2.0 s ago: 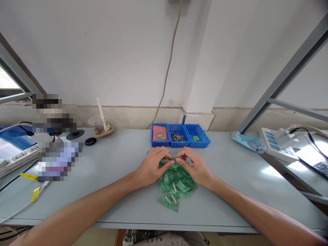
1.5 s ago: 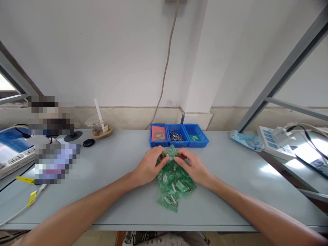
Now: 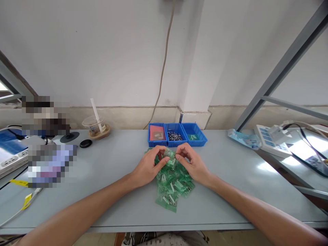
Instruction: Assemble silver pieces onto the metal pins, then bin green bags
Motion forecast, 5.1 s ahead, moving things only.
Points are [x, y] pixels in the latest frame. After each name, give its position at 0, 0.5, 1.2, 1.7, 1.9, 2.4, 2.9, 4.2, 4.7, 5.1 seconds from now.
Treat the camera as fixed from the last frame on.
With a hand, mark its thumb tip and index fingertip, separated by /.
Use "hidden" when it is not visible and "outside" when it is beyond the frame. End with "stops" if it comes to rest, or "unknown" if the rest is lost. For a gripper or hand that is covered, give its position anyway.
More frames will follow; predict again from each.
small green bag of metal parts: [170, 155] [170, 158] [183, 140] [196, 131] [193, 135] stops
left hand: [167, 158]/[167, 153] [167, 158]/[170, 156] [162, 155]/[164, 156] [161, 156]/[160, 155] [160, 156]/[160, 156] [161, 157]/[159, 154] [161, 155]/[156, 156] [167, 157]/[162, 162] [169, 159]/[166, 161] [169, 159]/[166, 162]
right hand: [177, 155]/[177, 156] [176, 157]/[176, 155] [192, 144]/[188, 146] [198, 135]/[196, 133] [193, 138]/[193, 142] [191, 139]/[192, 135] [189, 143]/[187, 138] [174, 160]/[180, 166] [176, 159]/[180, 166] [176, 157]/[176, 161]

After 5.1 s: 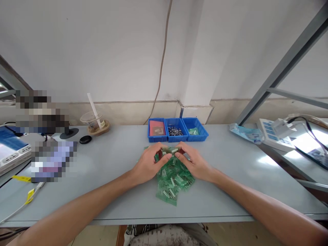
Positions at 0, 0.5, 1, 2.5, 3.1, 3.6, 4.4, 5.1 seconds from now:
left hand: [170, 154]/[166, 157] [169, 154]/[166, 158] [168, 150]/[164, 160] [163, 155]/[171, 146] [166, 148]/[163, 154] [167, 152]/[170, 150] [165, 148]/[159, 157] [164, 151]/[173, 149]
right hand: [177, 152]/[177, 157] [176, 156]/[178, 158] [178, 151]/[185, 159] [179, 148]/[181, 156] [176, 154]/[171, 152] [176, 151]/[172, 149] [179, 148]/[174, 149] [179, 148]/[175, 145]

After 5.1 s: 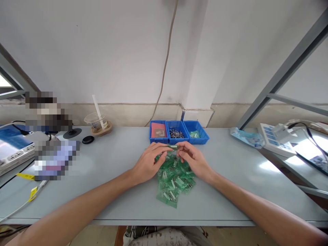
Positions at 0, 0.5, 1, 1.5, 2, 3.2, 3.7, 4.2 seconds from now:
small green bag of metal parts: [172, 148] [172, 151] [180, 142] [194, 133] [197, 134] stops
left hand: [166, 153]/[174, 151] [164, 156]/[171, 149] [168, 157]/[165, 156] [169, 161]/[167, 155] [172, 170]/[171, 156] [165, 148]/[166, 152] [168, 153]/[167, 147] [168, 152]/[164, 152]
right hand: [180, 150]/[176, 147] [179, 153]/[177, 146] [185, 145]/[184, 142] [198, 132]/[197, 129] [203, 131]/[199, 127] [175, 162]/[170, 166] [174, 159]/[172, 165] [174, 157]/[171, 159]

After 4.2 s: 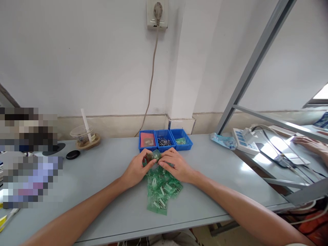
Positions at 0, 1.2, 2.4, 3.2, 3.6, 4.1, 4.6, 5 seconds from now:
small green bag of metal parts: [155, 157] [156, 159] [155, 157] [154, 156] [156, 155] [157, 158] [160, 161] [161, 162]
left hand: [156, 159]/[153, 160] [155, 161]/[154, 162] [154, 160]/[151, 163] [153, 158]/[148, 164] [154, 160]/[152, 159] [155, 164]/[156, 156] [156, 165]/[155, 165] [156, 164]/[157, 162]
right hand: [161, 163]/[158, 166] [161, 162]/[160, 168] [161, 165]/[158, 167] [162, 164]/[154, 162] [165, 159]/[158, 159] [164, 160]/[161, 160] [163, 158]/[162, 154] [164, 156]/[162, 152]

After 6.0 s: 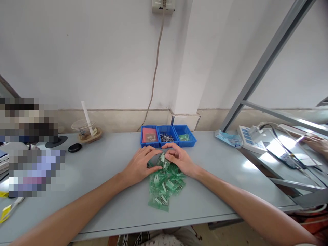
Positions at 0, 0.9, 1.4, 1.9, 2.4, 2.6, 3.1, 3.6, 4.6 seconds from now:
left hand: [161, 167]/[162, 152] [157, 160]/[157, 160] [159, 163]/[158, 162] [159, 163]/[161, 156] [157, 159]/[156, 163] [158, 160]/[157, 161] [158, 161]/[153, 163] [158, 161]/[154, 164] [160, 163]/[155, 162]
right hand: [167, 154]/[163, 149] [163, 162]/[161, 153] [165, 159]/[160, 156] [166, 156]/[164, 157] [163, 161]/[164, 161] [163, 162]/[165, 163] [163, 161]/[166, 162] [163, 162]/[164, 161] [165, 159]/[165, 158]

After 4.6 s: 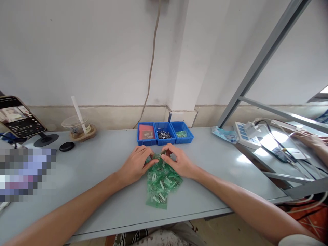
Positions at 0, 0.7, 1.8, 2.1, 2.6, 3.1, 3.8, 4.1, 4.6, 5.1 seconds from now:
small green bag of metal parts: [158, 158] [158, 153] [159, 156] [158, 153] [159, 155] [158, 153] [157, 152] [159, 150] [160, 151] [160, 148]
left hand: [157, 161]/[152, 160] [154, 156]/[154, 154] [154, 156]/[153, 155] [154, 155]/[153, 155] [154, 156]/[153, 156] [153, 155]/[153, 155] [154, 156]/[152, 156] [153, 156]/[154, 157] [153, 156]/[157, 154] [151, 156]/[160, 152]
right hand: [162, 156]/[162, 155] [164, 152]/[164, 150] [163, 155]/[161, 147] [163, 154]/[162, 147] [164, 154]/[162, 147] [165, 152]/[165, 150] [163, 154]/[161, 155] [168, 153]/[162, 151] [166, 152]/[162, 150] [165, 149]/[163, 146]

